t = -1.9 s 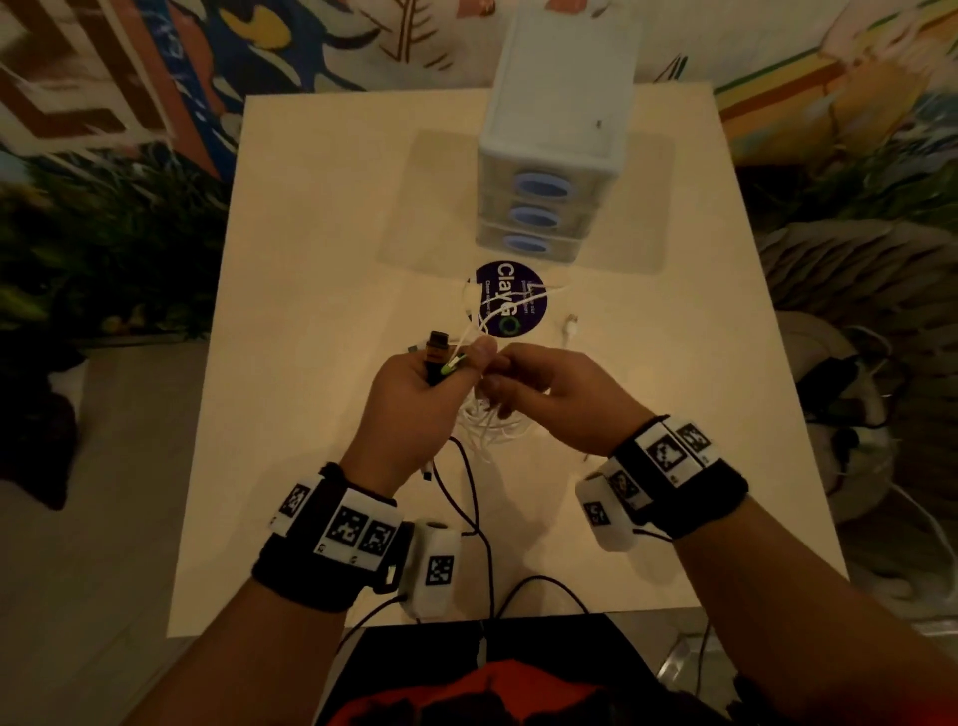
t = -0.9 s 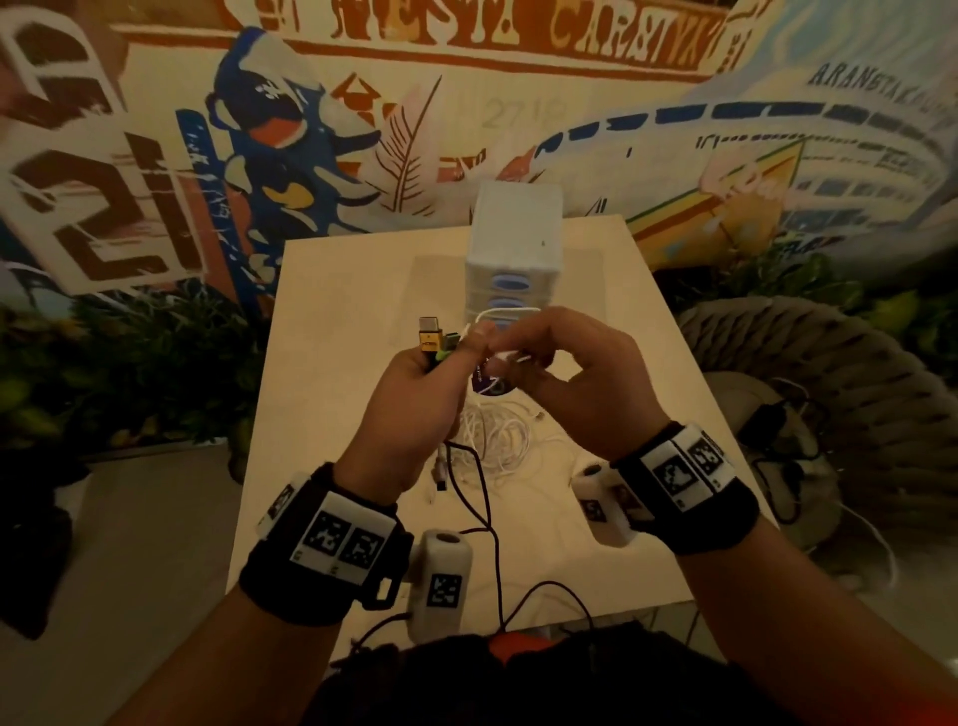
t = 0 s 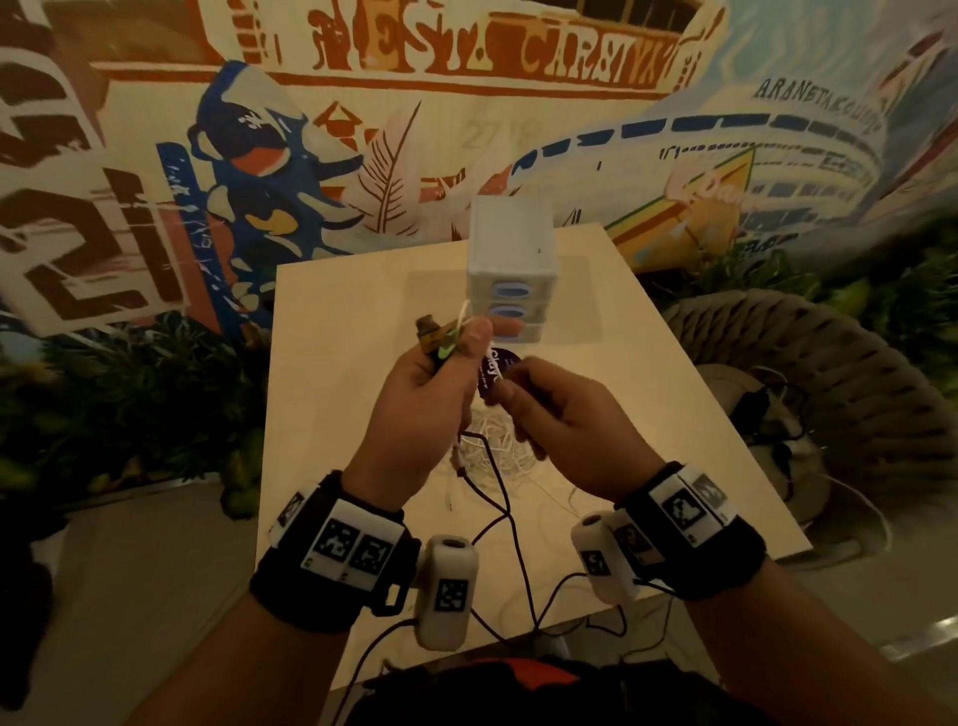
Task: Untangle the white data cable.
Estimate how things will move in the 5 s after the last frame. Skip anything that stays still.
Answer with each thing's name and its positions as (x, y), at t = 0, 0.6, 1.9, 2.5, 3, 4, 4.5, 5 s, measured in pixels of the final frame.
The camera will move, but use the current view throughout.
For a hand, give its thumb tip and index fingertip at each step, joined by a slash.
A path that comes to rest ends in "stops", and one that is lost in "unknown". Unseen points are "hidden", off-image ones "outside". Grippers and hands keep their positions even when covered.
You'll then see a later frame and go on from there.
bundle of black and white cables: (439, 344) (389, 296) (437, 335) (428, 300) (434, 309) (274, 311) (357, 332) (434, 357)
white data cable: (467, 311) (568, 368) (616, 351) (496, 418) hidden hidden hidden hidden
left hand: (476, 323)/(514, 321) (425, 272)/(467, 286) (469, 326)/(482, 375) (466, 280)/(474, 335) (465, 284)/(491, 329) (333, 287)/(366, 325) (391, 311)/(406, 350) (481, 352)/(507, 346)
right hand: (502, 385)/(496, 402) (659, 420)/(657, 461) (658, 354)/(634, 341) (635, 603)/(630, 608) (468, 415)/(473, 442) (621, 625)/(655, 656) (619, 640)/(625, 626) (438, 461)/(455, 496)

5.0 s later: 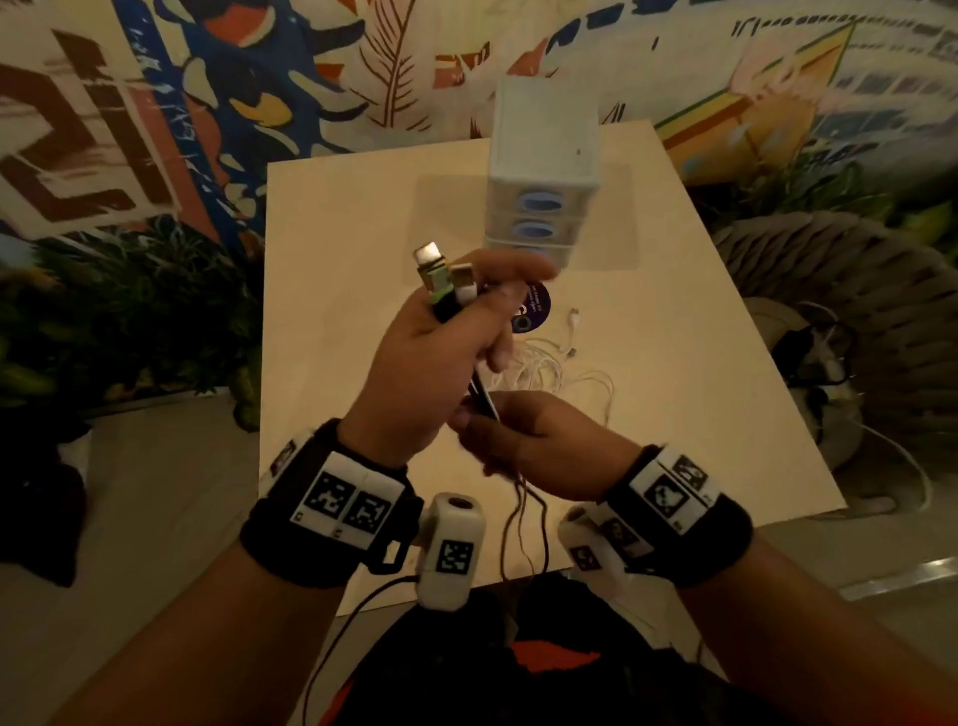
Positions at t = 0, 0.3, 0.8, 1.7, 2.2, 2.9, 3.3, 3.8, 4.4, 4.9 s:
bundle of black and white cables: (445, 290) (474, 292) (529, 331) (465, 360) (478, 360) (521, 345) (520, 349) (521, 350) (502, 348) (509, 358)
tangle of white cables: (536, 370) (536, 370) (536, 370) (536, 370) (536, 370) (552, 374) (556, 386) (555, 384) (551, 376) (547, 368)
white data cable: (575, 325) (575, 325) (575, 325) (575, 325) (574, 307) (592, 301) (599, 300) (583, 336) (557, 331) (551, 326)
left hand: (507, 286)/(541, 279) (509, 283)/(545, 344) (545, 367)/(560, 382) (487, 350)/(502, 378) (504, 350)/(497, 373) (543, 349)/(534, 319) (544, 350)/(524, 353) (543, 351)/(532, 350) (531, 350)/(511, 333) (530, 352)/(526, 343)
right hand: (448, 418)/(467, 455) (491, 429)/(497, 426) (500, 313)/(480, 320) (603, 328)/(606, 349) (565, 305)/(580, 323) (604, 271)/(602, 283) (607, 284)/(611, 283) (608, 342)/(595, 337) (557, 329)/(555, 351) (551, 320)/(545, 340)

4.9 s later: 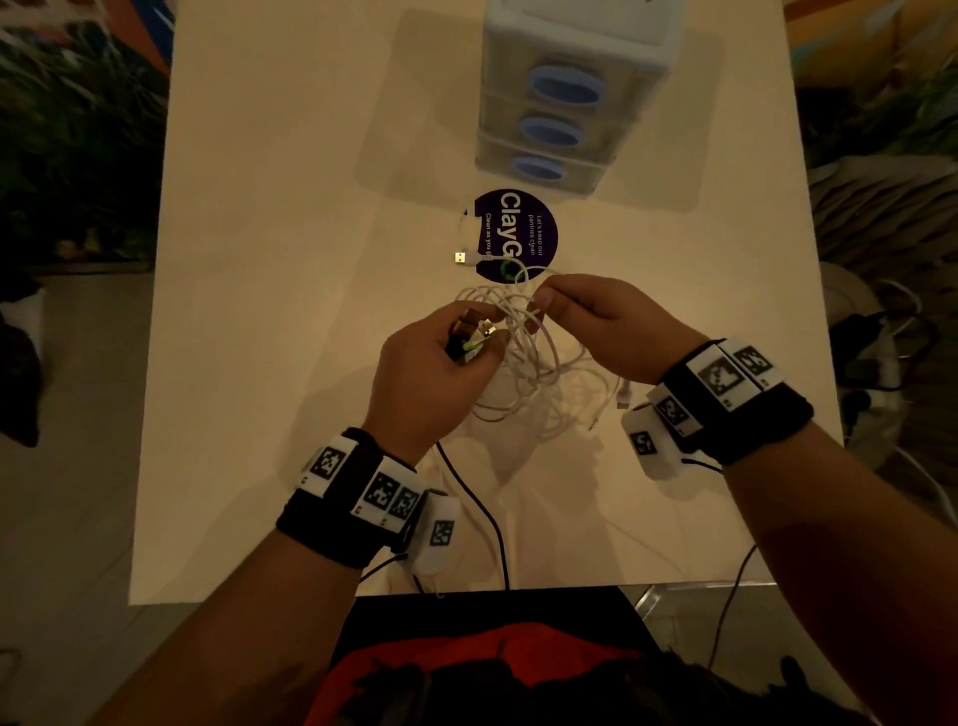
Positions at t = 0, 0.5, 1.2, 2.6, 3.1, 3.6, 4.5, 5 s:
bundle of black and white cables: (470, 337) (464, 335) (476, 348) (440, 346) (438, 305) (458, 349) (302, 349) (390, 364)
tangle of white cables: (521, 359) (529, 371) (539, 394) (525, 410) (513, 425) stops
white data cable: (536, 304) (548, 309) (547, 302) (606, 236) (505, 272) (550, 318) (701, 464) (421, 350)
left hand: (500, 333)/(498, 317) (498, 334)/(494, 326) (507, 345)/(498, 362) (483, 361)/(468, 332) (484, 296)/(497, 307) (518, 341)/(500, 384) (351, 357)/(370, 330) (457, 353)/(468, 374)
right hand: (541, 290)/(528, 315) (567, 297)/(546, 304) (579, 273)/(557, 286) (662, 185)/(631, 188) (533, 245)/(510, 244) (590, 313)/(565, 300) unknown

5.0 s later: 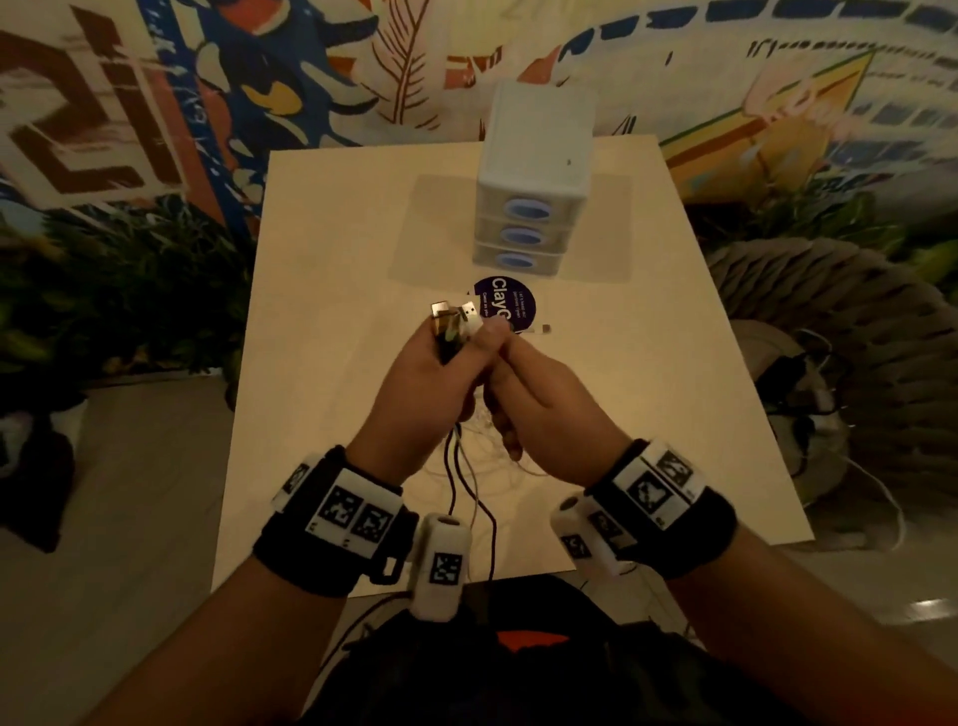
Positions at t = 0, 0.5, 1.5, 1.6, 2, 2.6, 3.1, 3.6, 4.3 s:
bundle of black and white cables: (454, 329) (347, 324) (433, 355) (412, 352) (396, 338) (335, 346) (319, 409) (339, 423) (426, 385)
tangle of white cables: (491, 437) (491, 437) (491, 437) (491, 437) (491, 437) (491, 437) (491, 437) (483, 424) (518, 411)
white data cable: (472, 314) (486, 406) hidden hidden hidden hidden hidden hidden hidden
white data cable: hidden hidden hidden hidden hidden hidden hidden (455, 346) (491, 379)
left hand: (489, 313)/(491, 339) (365, 299)/(391, 334) (471, 332)/(496, 363) (458, 330)/(481, 353) (438, 331)/(493, 344) (379, 333)/(407, 372) (352, 395)/(377, 423) (364, 416)/(388, 440) (443, 383)/(464, 393)
right hand: (487, 351)/(469, 375) (570, 444)/(587, 483) (443, 462)/(443, 477) (450, 449)/(455, 476) (477, 465)/(511, 496) (526, 575)/(525, 550) (454, 360)/(461, 329) (480, 349)/(471, 342) (504, 377)/(500, 387)

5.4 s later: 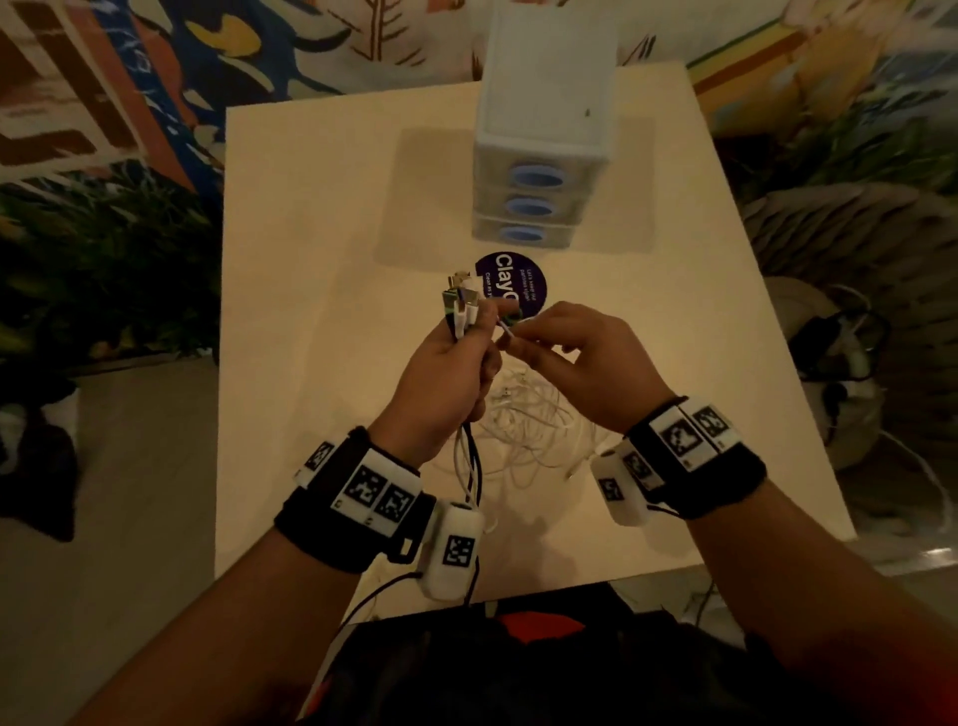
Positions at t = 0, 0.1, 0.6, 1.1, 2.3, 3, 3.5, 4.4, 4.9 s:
bundle of black and white cables: (460, 310) (470, 307) (397, 300) (445, 321) (490, 327) (435, 320) (474, 324) (408, 329) (381, 332)
tangle of white cables: (527, 419) (527, 419) (527, 419) (527, 419) (527, 419) (527, 419) (527, 419) (514, 402) (521, 406)
white data cable: (504, 326) (515, 334) (506, 334) (539, 318) (556, 334) (642, 365) (612, 329) (475, 359) (472, 352)
left hand: (482, 303)/(514, 311) (494, 304)/(526, 324) (431, 289)/(462, 313) (473, 310)/(499, 310) (510, 329)/(509, 363) (449, 314)/(464, 341) (489, 323)/(503, 312) (427, 320)/(452, 342) (405, 314)/(434, 341)
right hand: (513, 342)/(506, 337) (519, 349)/(514, 346) (562, 355)/(577, 364) (565, 322)/(570, 351) (575, 352)/(547, 340) (696, 288)/(675, 297) (640, 237)/(632, 242) (551, 372)/(547, 368) (549, 370)/(544, 343)

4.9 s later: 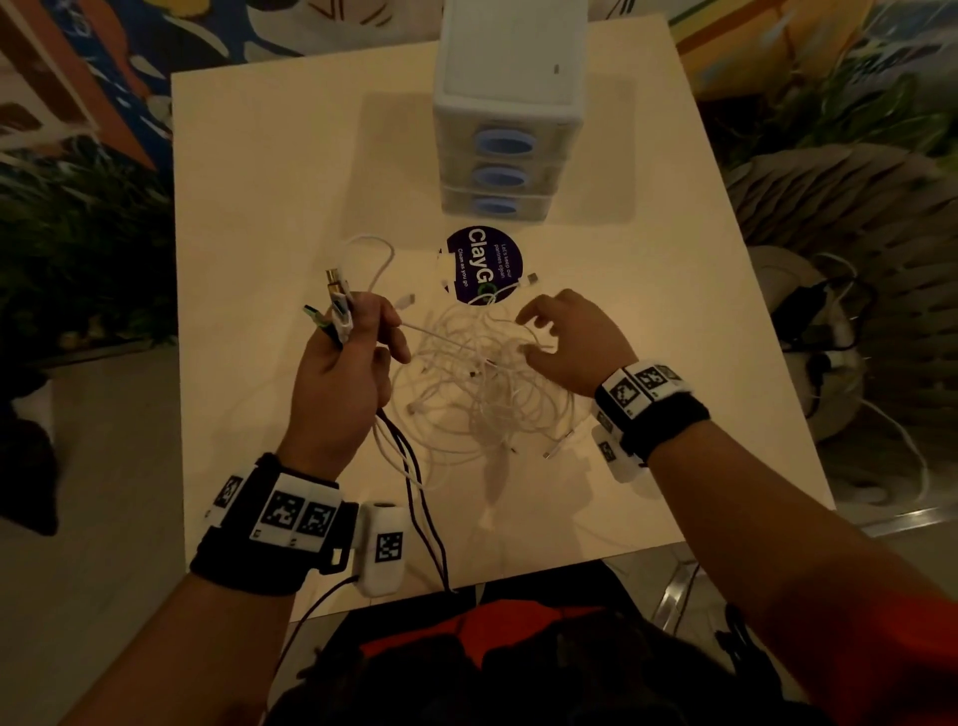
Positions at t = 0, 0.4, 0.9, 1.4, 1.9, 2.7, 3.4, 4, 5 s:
bundle of black and white cables: (334, 317) (361, 317) (425, 323) (352, 299) (325, 309) (397, 308) (308, 313) (327, 314) (319, 347)
white data cable: (434, 335) (441, 321) (509, 325) (445, 338) (420, 294) (450, 335) (427, 297) (439, 269) (501, 320)
left hand: (360, 297)/(393, 326) (393, 296)/(421, 311) (447, 334)/(459, 316) (388, 285)/(394, 285) (364, 290)/(366, 298) (419, 302)/(424, 335) (338, 300)/(350, 344) (357, 302)/(369, 341) (354, 324)/(383, 363)
right hand: (524, 351)/(519, 323) (453, 354)/(460, 352) (454, 339)/(469, 349) (483, 357)/(492, 358) (503, 341)/(511, 340) (464, 350)/(456, 342) (509, 295)/(503, 326) (500, 250)/(506, 287) (638, 291)/(629, 294)

